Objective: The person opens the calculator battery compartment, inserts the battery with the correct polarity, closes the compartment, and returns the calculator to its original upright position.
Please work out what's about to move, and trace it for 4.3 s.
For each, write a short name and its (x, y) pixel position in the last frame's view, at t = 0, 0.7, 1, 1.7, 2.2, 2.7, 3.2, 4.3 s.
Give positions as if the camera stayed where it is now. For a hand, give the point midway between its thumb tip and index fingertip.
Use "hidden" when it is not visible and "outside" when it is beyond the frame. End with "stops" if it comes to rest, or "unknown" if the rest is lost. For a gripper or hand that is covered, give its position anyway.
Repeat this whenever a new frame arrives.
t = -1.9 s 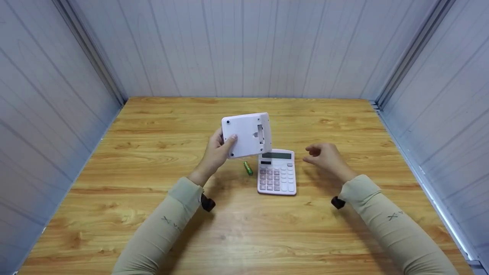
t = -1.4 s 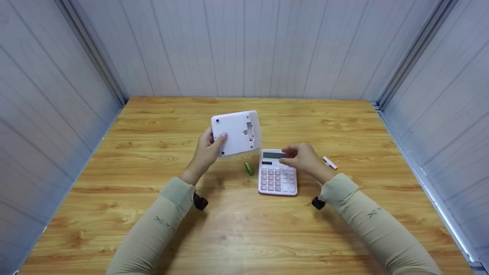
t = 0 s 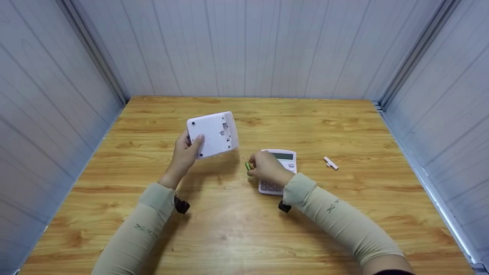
pale pink calculator: (212, 135) (212, 136) (211, 136) (214, 135) (220, 134) (228, 135) (236, 134) (257, 137)
green battery: (248, 167) (241, 169) (239, 174) (242, 162) (251, 157) (260, 150) (269, 142) (280, 135)
left hand: (199, 130) (198, 131) (198, 131) (200, 130) (206, 129) (214, 129) (223, 128) (244, 131)
right hand: (249, 171) (240, 172) (239, 177) (242, 166) (250, 160) (258, 151) (266, 142) (277, 133)

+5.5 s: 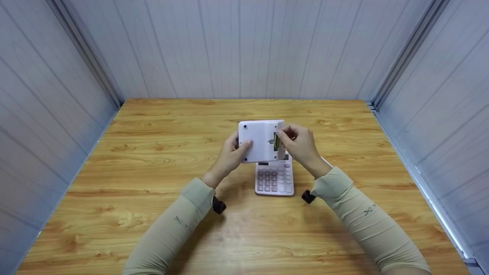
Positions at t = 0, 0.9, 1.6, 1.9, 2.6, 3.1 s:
right hand: (275, 133) (280, 128) (279, 131) (278, 132) (279, 132) (286, 132)

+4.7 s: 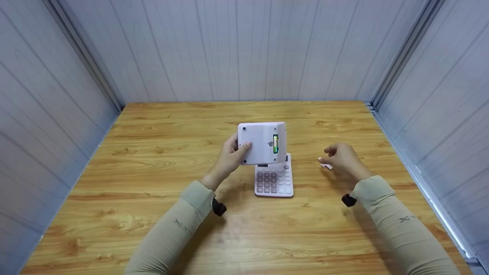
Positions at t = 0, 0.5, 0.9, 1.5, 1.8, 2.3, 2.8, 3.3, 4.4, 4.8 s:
pale pink battery cover: (325, 164) (323, 162) (323, 160) (321, 161) (320, 158) (313, 150) (308, 143) (301, 139) (282, 141) (282, 140)
right hand: (319, 154) (318, 161) (318, 162) (317, 164) (314, 160) (308, 151) (303, 143) (295, 139) (277, 138) (277, 137)

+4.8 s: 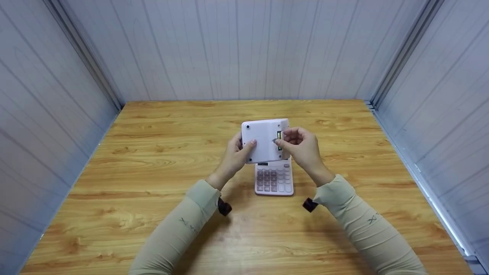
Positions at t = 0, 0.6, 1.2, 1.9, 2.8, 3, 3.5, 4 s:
left hand: (253, 136) (254, 136) (254, 135) (253, 135) (255, 136) (258, 138) (258, 138) (260, 143)

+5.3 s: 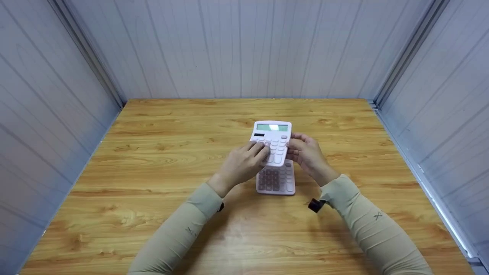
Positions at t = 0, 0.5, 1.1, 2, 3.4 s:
pale pink calculator: (270, 143) (267, 146) (258, 150) (240, 156) (227, 168)
left hand: (264, 153) (262, 155) (238, 139) (221, 149) (208, 161)
right hand: (283, 138) (281, 141) (273, 144) (255, 149) (241, 163)

